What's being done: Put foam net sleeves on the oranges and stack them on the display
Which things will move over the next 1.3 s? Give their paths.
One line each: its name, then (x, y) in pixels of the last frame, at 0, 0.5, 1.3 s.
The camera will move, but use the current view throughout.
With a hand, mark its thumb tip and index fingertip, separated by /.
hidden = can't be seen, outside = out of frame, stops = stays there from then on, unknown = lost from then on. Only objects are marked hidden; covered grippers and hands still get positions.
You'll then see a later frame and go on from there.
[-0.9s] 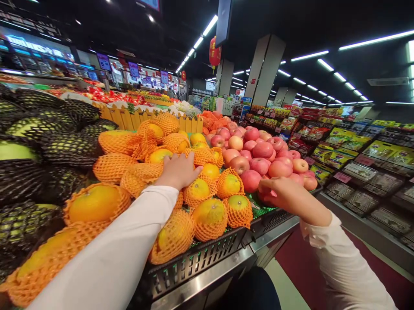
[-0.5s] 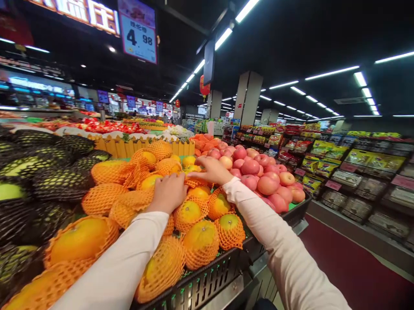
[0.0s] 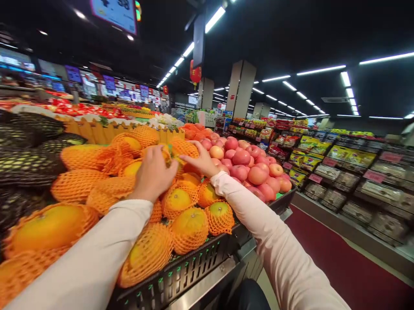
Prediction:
left hand: (175, 159)/(165, 148) (181, 164)/(178, 164) (173, 155)/(173, 162)
right hand: (181, 154)/(186, 145) (186, 146)/(174, 149) (192, 147)/(202, 139)

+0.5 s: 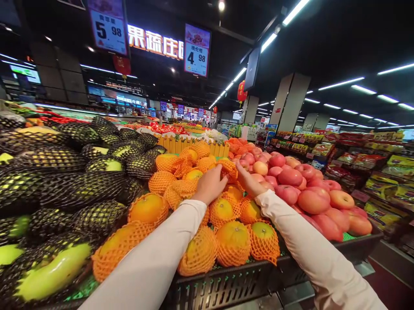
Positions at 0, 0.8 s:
left hand: (226, 176)/(224, 176) (221, 168)/(220, 174)
right hand: (234, 161)/(222, 162) (238, 162)/(247, 155)

